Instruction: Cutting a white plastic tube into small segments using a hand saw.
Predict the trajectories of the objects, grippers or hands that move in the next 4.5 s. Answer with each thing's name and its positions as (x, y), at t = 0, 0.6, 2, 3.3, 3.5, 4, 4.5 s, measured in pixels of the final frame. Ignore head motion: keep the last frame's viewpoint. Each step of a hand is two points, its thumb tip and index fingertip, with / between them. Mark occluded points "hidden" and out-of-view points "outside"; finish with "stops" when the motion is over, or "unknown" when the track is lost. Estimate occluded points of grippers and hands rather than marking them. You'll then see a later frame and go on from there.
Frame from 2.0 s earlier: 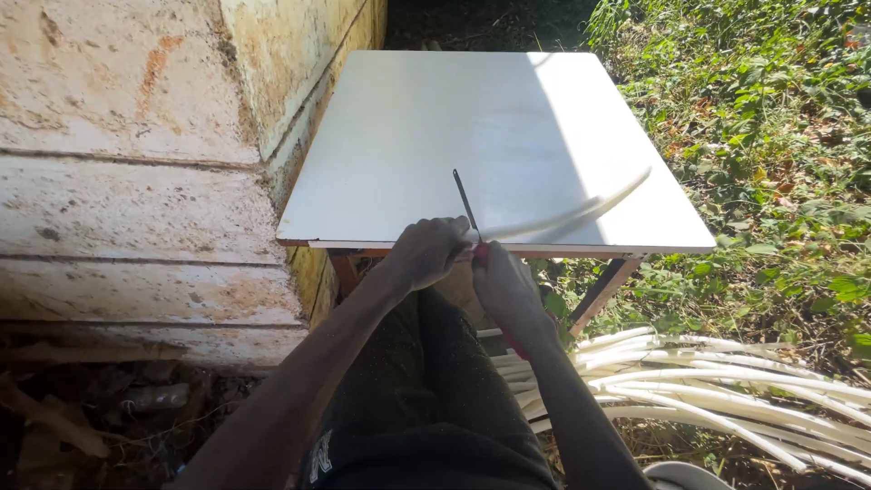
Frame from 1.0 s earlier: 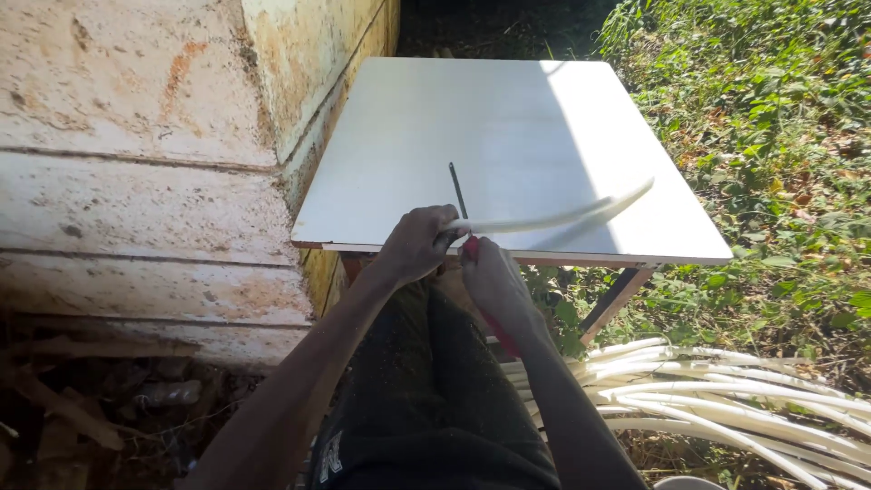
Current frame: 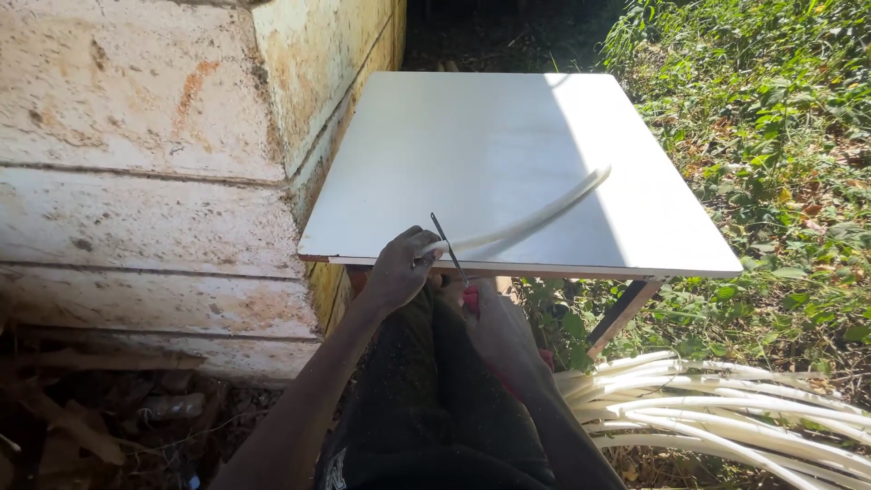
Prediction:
red-handled hand saw: (468, 290) (467, 288) (468, 281) (492, 241) (496, 238) (489, 244) (490, 243)
long curved white plastic tube: (524, 223) (527, 219) (510, 204) (524, 173) (527, 176) (523, 180) (521, 200)
short white tube segment: hidden hidden hidden hidden (430, 262) (432, 271) (417, 281)
left hand: (439, 243)/(442, 246) (447, 255)/(442, 238) (426, 236)/(422, 234) (437, 252)/(444, 268) (447, 263)/(431, 244) (425, 243)/(446, 274) (417, 253)/(424, 293)
right hand: (464, 308)/(472, 304) (462, 300)/(473, 298) (455, 296)/(459, 297) (463, 238)/(474, 251) (469, 236)/(478, 249) (462, 242)/(471, 256) (465, 240)/(472, 249)

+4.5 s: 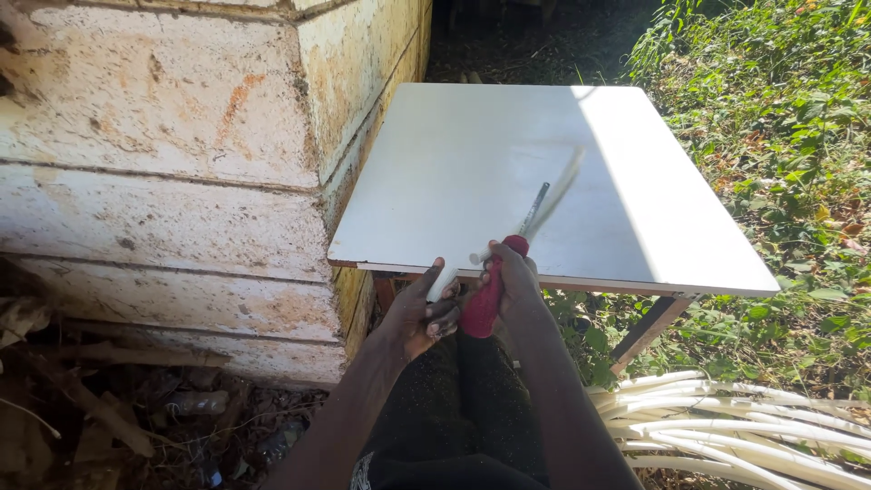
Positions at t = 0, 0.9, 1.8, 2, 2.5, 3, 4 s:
red-handled hand saw: (513, 249) (514, 255) (503, 253) (510, 260) (493, 275) stops
long curved white plastic tube: (546, 207) (543, 214) (548, 233) (551, 234) (555, 237) (550, 235) (541, 230)
left hand: (441, 256)/(448, 296) (476, 250)/(475, 233) (464, 256)/(460, 238) (464, 255)/(464, 233) stops
right hand: (489, 245)/(495, 254) (486, 257)/(490, 266) (492, 270)/(494, 249) (485, 257)/(502, 270) (490, 277)/(500, 284) stops

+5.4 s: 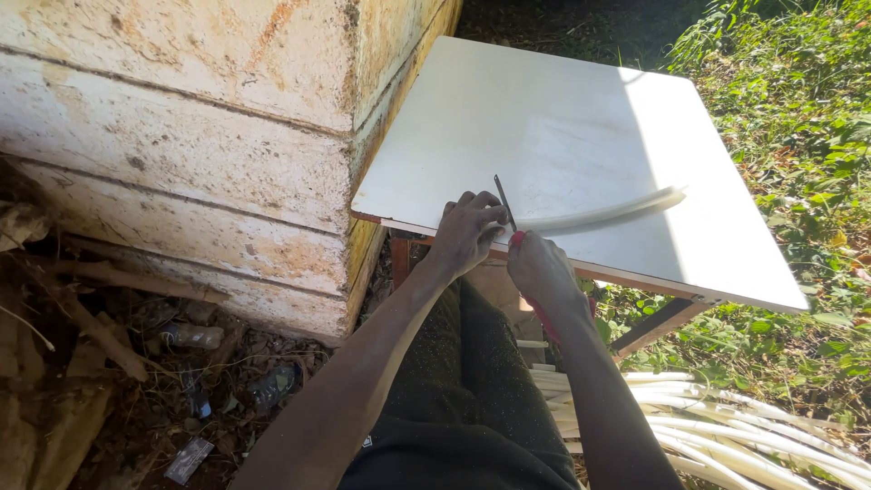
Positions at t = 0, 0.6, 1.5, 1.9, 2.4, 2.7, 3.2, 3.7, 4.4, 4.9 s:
red-handled hand saw: (519, 242) (527, 255) (524, 256) (524, 256) (518, 235) (529, 255) (518, 241) (518, 242) (535, 279) (527, 259)
right hand: (515, 249)/(517, 260) (522, 262)/(525, 273) (522, 263)/(524, 275) (521, 260)/(523, 273) (509, 239)/(513, 257) (521, 263)/(529, 276) (509, 252)/(513, 268) (509, 255)/(516, 266) (529, 304)/(536, 306) (524, 263)/(524, 283)

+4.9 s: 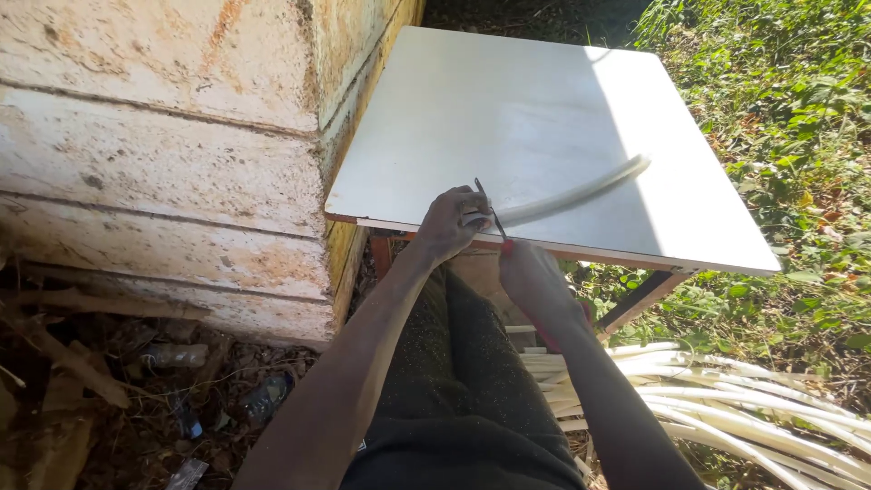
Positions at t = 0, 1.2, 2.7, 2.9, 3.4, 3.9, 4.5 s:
red-handled hand saw: (508, 249) (533, 279) (487, 255) (499, 237) (497, 268) (499, 228) (496, 229)
long curved white plastic tube: (565, 196) (569, 200) (557, 194) (573, 206) (559, 188) (580, 206) (579, 206)
left hand: (486, 221)/(490, 216) (443, 181)/(461, 198) (468, 208)/(462, 201) (489, 214)/(483, 211) (475, 200)/(469, 196) (496, 203)/(485, 205) (496, 204)/(484, 211)
right hand: (505, 253)/(507, 273) (527, 286)/(526, 295) (479, 255)/(475, 277) (486, 241)/(489, 261) (491, 271)/(489, 294) (492, 231)/(490, 253) (490, 226)/(493, 248)

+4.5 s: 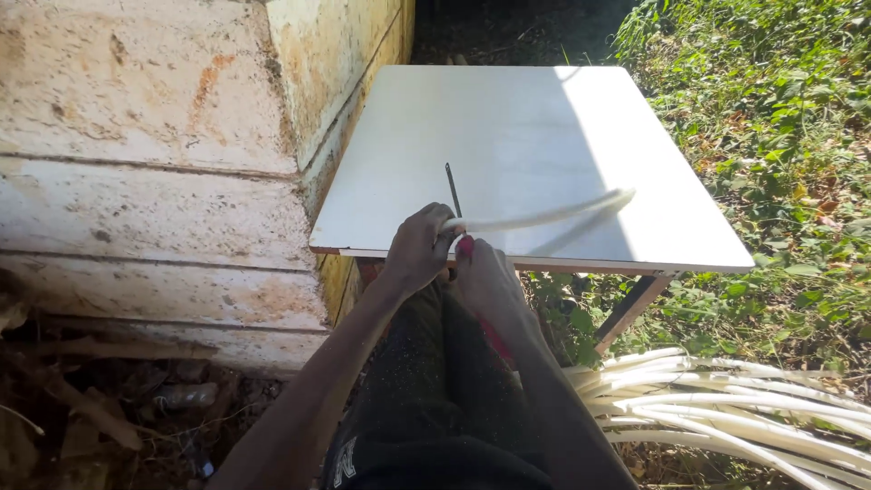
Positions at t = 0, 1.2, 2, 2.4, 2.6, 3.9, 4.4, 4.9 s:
red-handled hand saw: (465, 246) (465, 269) (466, 271) (467, 274) (446, 300) (534, 234) (522, 223) (581, 237)
long curved white plastic tube: (539, 218) (530, 220) (515, 175) (515, 201) (537, 237) (537, 237) (537, 237) (559, 239)
short white tube segment: hidden hidden (421, 223) (434, 217) (413, 178) (823, 390) hidden hidden
left hand: (463, 223)/(454, 230) (451, 259)/(456, 254) (433, 218)/(440, 217) (446, 220)/(443, 215) (424, 178)/(418, 177) (829, 399)/(856, 393) (606, 261)/(645, 222) (458, 196)/(441, 196)
right hand: (457, 244)/(467, 264) (458, 275)/(469, 283) (461, 281)/(476, 285) (452, 270)/(461, 289) (437, 301)/(444, 319) (528, 247)/(536, 238) (568, 260)/(561, 266) (569, 251)/(571, 244)

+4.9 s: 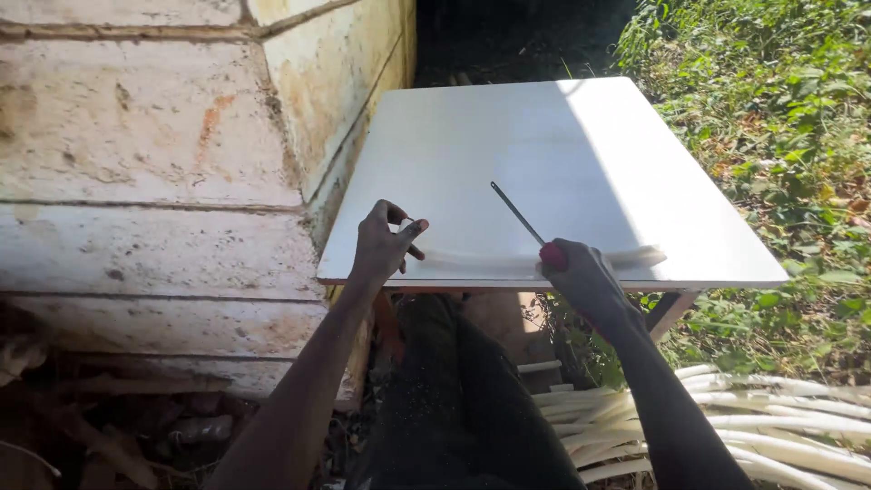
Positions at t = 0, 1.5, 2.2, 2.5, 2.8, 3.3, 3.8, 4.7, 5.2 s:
red-handled hand saw: (553, 255) (532, 233) (529, 233) (529, 234) (480, 282) (459, 281) stops
long curved white plastic tube: (528, 261) (500, 248) (500, 247) (500, 247) (498, 240) (491, 236) stops
left hand: (425, 219)/(408, 219) (430, 269)/(430, 250) (438, 266)/(436, 249) (438, 267)/(435, 250) (435, 264)/(434, 248) (435, 263)/(439, 255) (436, 266)/(438, 257) stops
right hand: (541, 269)/(543, 262) (521, 250)/(523, 231) (522, 250)/(521, 230) (517, 248)/(520, 230) (471, 293)/(479, 288) (456, 289)/(466, 287) (456, 289)/(463, 284) (451, 290)/(460, 285) (456, 284)/(464, 282)

